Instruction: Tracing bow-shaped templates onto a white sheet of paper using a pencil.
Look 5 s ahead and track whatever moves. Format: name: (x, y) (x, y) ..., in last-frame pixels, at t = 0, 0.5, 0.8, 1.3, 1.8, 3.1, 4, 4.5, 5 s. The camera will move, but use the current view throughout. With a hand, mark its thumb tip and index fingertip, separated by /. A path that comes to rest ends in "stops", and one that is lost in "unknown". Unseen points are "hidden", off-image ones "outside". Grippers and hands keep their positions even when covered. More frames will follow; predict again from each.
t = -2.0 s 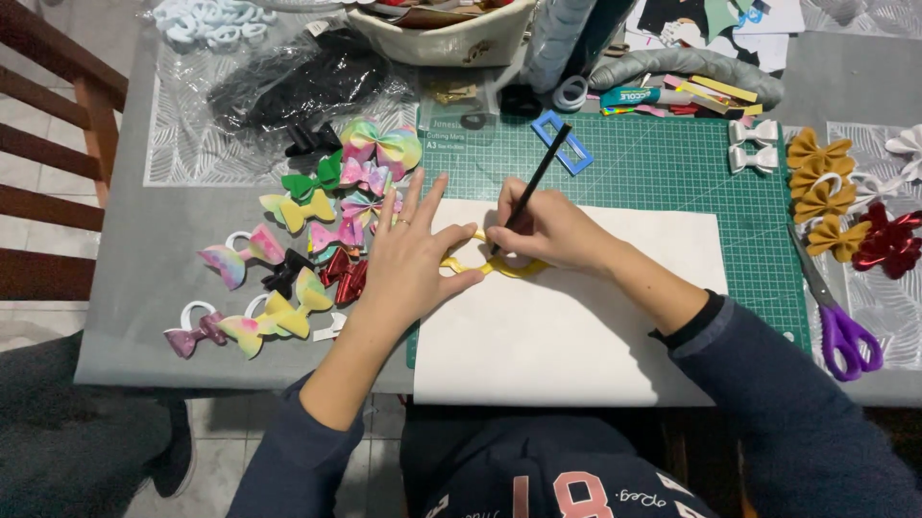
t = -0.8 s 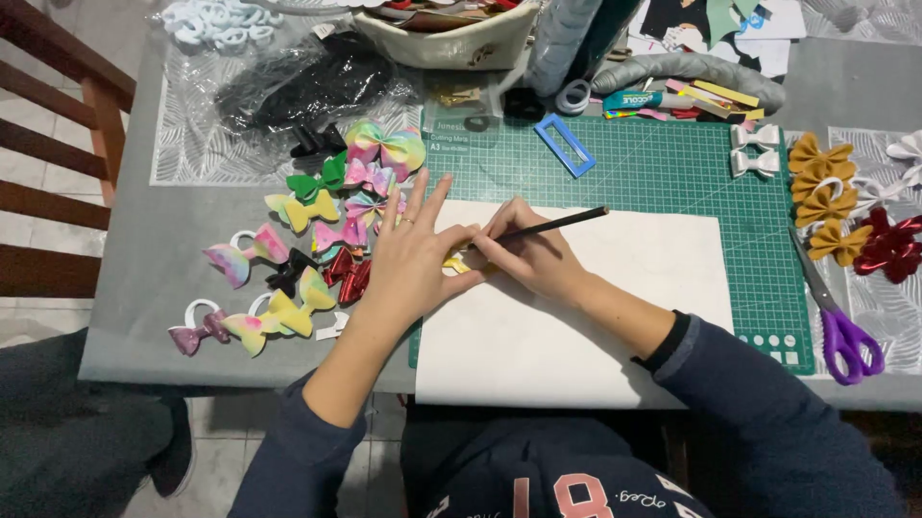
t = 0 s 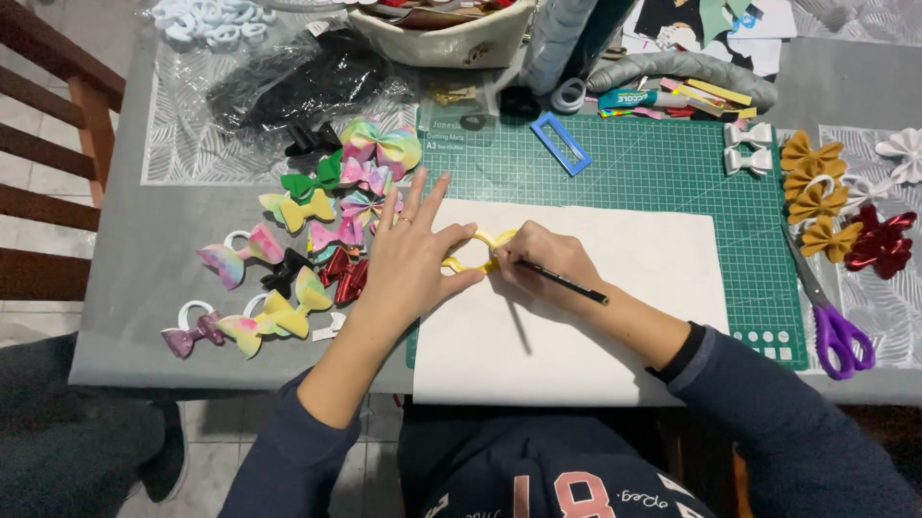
black pencil: (553, 278) (574, 223) (581, 210) (606, 246) (604, 246) (591, 178) (529, 147) (556, 66) outside
right hand: (494, 258)/(514, 260) (515, 234)/(533, 232) (521, 226)/(540, 225) (543, 240)/(565, 240) (549, 246)/(570, 244) (547, 224)/(564, 215) (517, 97)/(480, 59) unknown

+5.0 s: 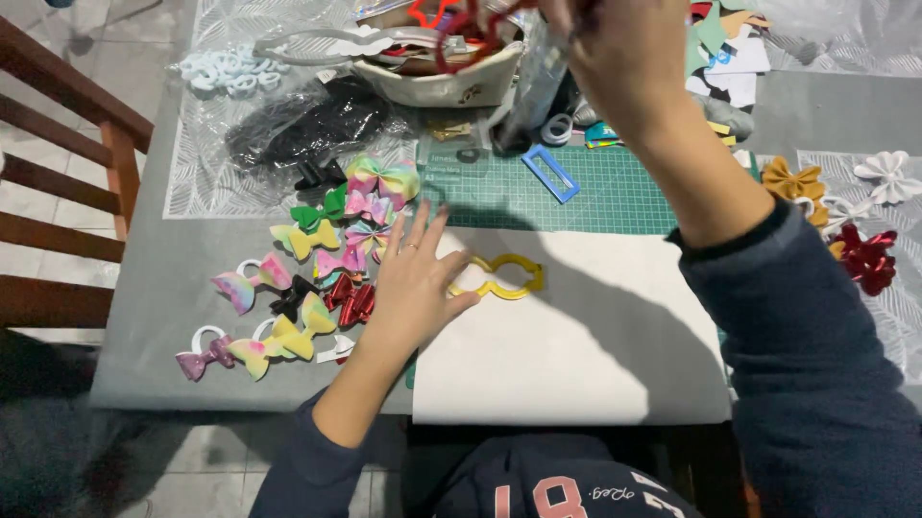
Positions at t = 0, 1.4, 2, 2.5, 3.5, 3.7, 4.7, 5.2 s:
black pencil: (579, 29) (693, 359) (703, 355) (565, 110) (447, 52) (442, 74) (570, 96) (653, 256)
yellow bow template: (491, 276) (523, 285) (589, 331) stops
dark red bow template: (487, 29) (580, 211) stops
bright red bow template: hidden hidden hidden hidden hidden hidden (540, 64) (589, 185)
left hand: (473, 304)/(468, 261) (514, 311)/(498, 266) (501, 136)/(455, 67) (454, 136)/(447, 103) (453, 139)/(446, 110) (455, 142)/(448, 107) (468, 147)/(454, 94) (477, 125)/(471, 93)
right hand: (566, 8)/(577, 15) (655, 349)/(661, 308) (664, 353)/(659, 314) (520, 113)/(512, 88) (446, 14)/(438, 4) (472, 29)/(466, 16) (629, 69)/(585, 53) (632, 245)/(629, 215)

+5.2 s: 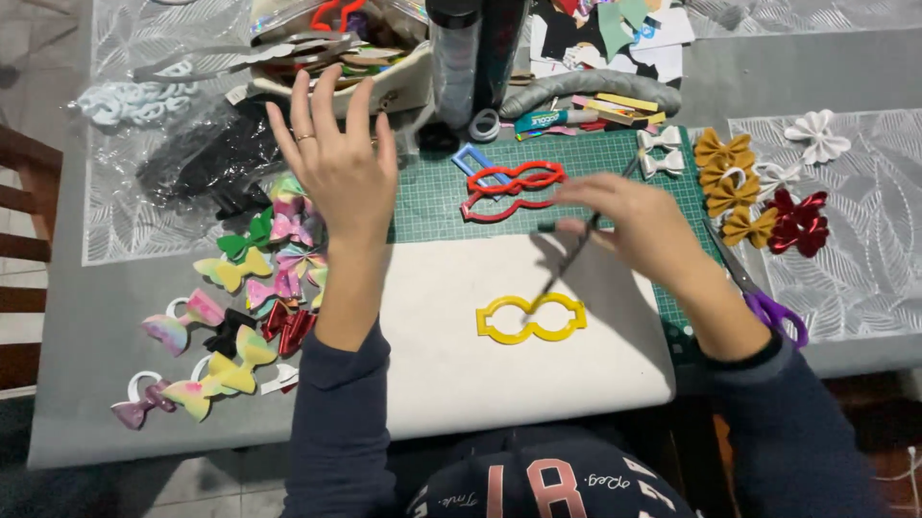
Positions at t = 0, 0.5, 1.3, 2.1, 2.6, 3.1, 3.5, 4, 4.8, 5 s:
black pencil: (582, 239) (607, 333) (682, 309) (680, 301) (682, 301) (682, 301) (683, 300) (683, 299) (793, 283) (697, 282)
yellow bow template: (530, 318) (561, 323) (611, 299) (615, 289) (619, 289) (623, 288) (627, 286) (632, 285) stops
left hand: (381, 120)/(366, 87) (554, 319)/(563, 275) (580, 352)/(585, 313) (582, 317)/(573, 272) (583, 319)/(572, 273) (583, 321)/(572, 275) (582, 322)/(571, 275) (584, 321)/(576, 276) (596, 324)/(595, 282) (595, 325)/(593, 283)
right hand: (560, 229)/(554, 199) (578, 334)/(573, 298) (658, 318)/(657, 284) (654, 306)/(655, 275) (656, 308)/(655, 277) (657, 306)/(655, 275) (657, 308)/(655, 277) (659, 308)/(654, 276) (755, 272)/(710, 273) (643, 286)/(649, 273)

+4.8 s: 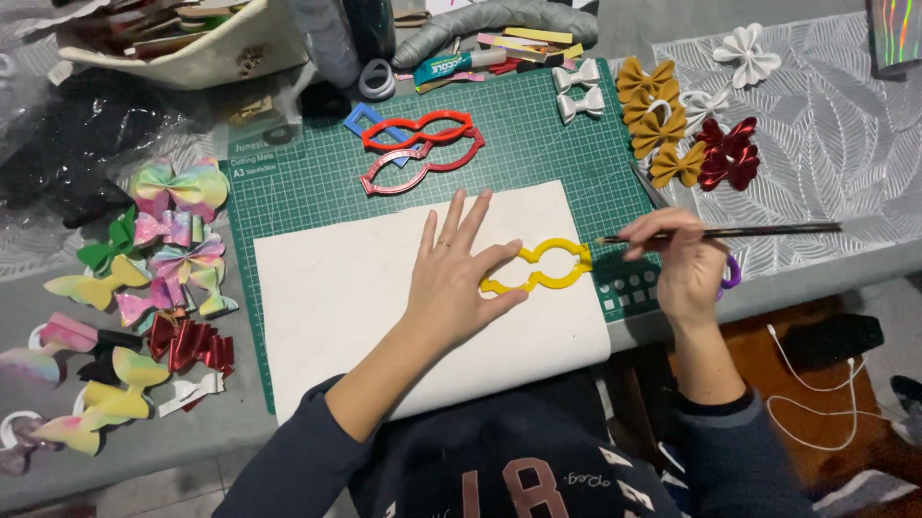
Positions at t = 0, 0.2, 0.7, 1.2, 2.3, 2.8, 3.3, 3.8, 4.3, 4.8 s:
black pencil: (720, 233) (625, 241) (584, 274) (579, 266) (587, 195) (604, 235) (586, 252) (594, 279) (622, 285) (633, 243)
right hand: (681, 225)/(638, 230) (571, 251)/(577, 236) (522, 270)/(540, 266) (517, 275)/(536, 269) (543, 242)/(559, 235) (540, 251)/(560, 244) (527, 264)/(544, 256) (534, 263)/(549, 258) (554, 268)/(573, 263) (567, 248)/(588, 246)

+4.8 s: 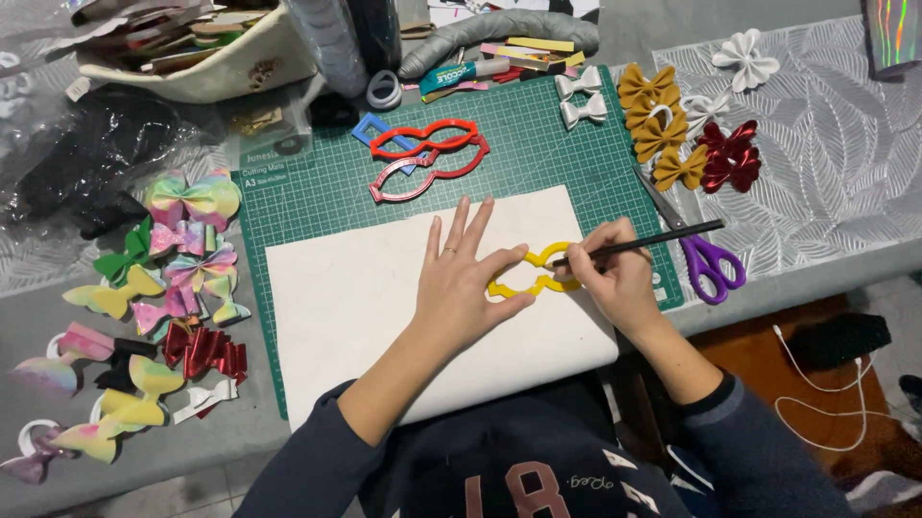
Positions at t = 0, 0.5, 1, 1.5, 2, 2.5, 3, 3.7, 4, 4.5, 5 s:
black pencil: (637, 243) (642, 246) (668, 274) (657, 268) (644, 262) (642, 201) (653, 191) (601, 297) stops
left hand: (530, 303)/(525, 259) (531, 303)/(525, 258) (531, 303)/(527, 257) (531, 300)/(525, 256) (529, 303)/(526, 257) (530, 304)/(527, 258) (531, 304)/(527, 258) (543, 316)/(532, 242) (561, 324)/(533, 257) (374, 305)/(291, 273) (412, 333)/(374, 296)
right hand: (571, 249)/(592, 247) (578, 245)/(597, 244) (604, 254)/(626, 255) (595, 256)/(617, 257) (578, 262)/(597, 259) (592, 243)/(609, 235) (601, 235)/(619, 228) (559, 298)/(566, 247) stops

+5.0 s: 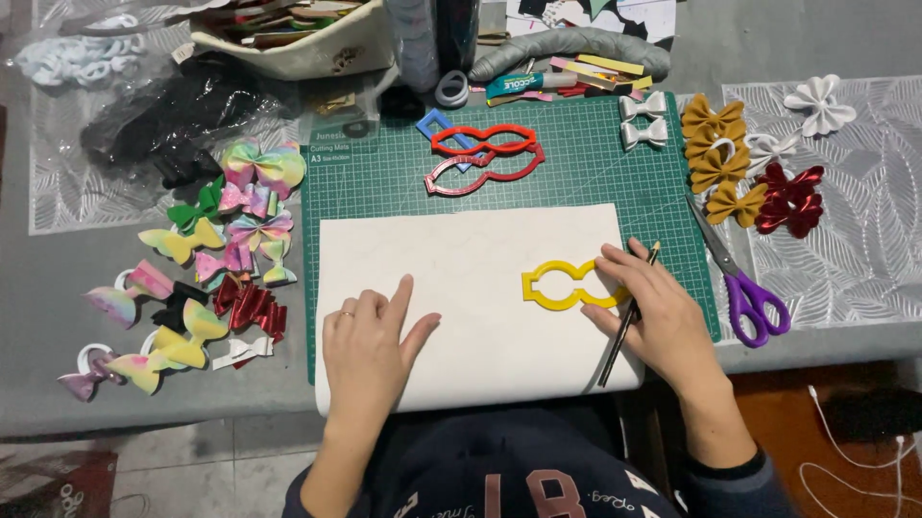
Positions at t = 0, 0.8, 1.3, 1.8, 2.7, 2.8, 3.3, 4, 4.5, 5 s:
black pencil: (630, 315) (657, 323) (588, 317) (577, 302) stops
yellow bow template: (578, 285) (489, 313) (490, 301) (482, 291) stops
left hand: (436, 320)/(406, 279) (474, 348)/(454, 287) (473, 335)/(451, 279) (463, 322)/(437, 276) (459, 319)/(432, 273) (459, 319)/(432, 273) (460, 321)/(432, 275) (459, 321)/(433, 275) (460, 321)/(435, 275) (462, 321)/(446, 269)
right hand: (587, 311)/(603, 261) (634, 273)/(626, 246) (544, 318)/(547, 281) (536, 303)/(538, 269) stops

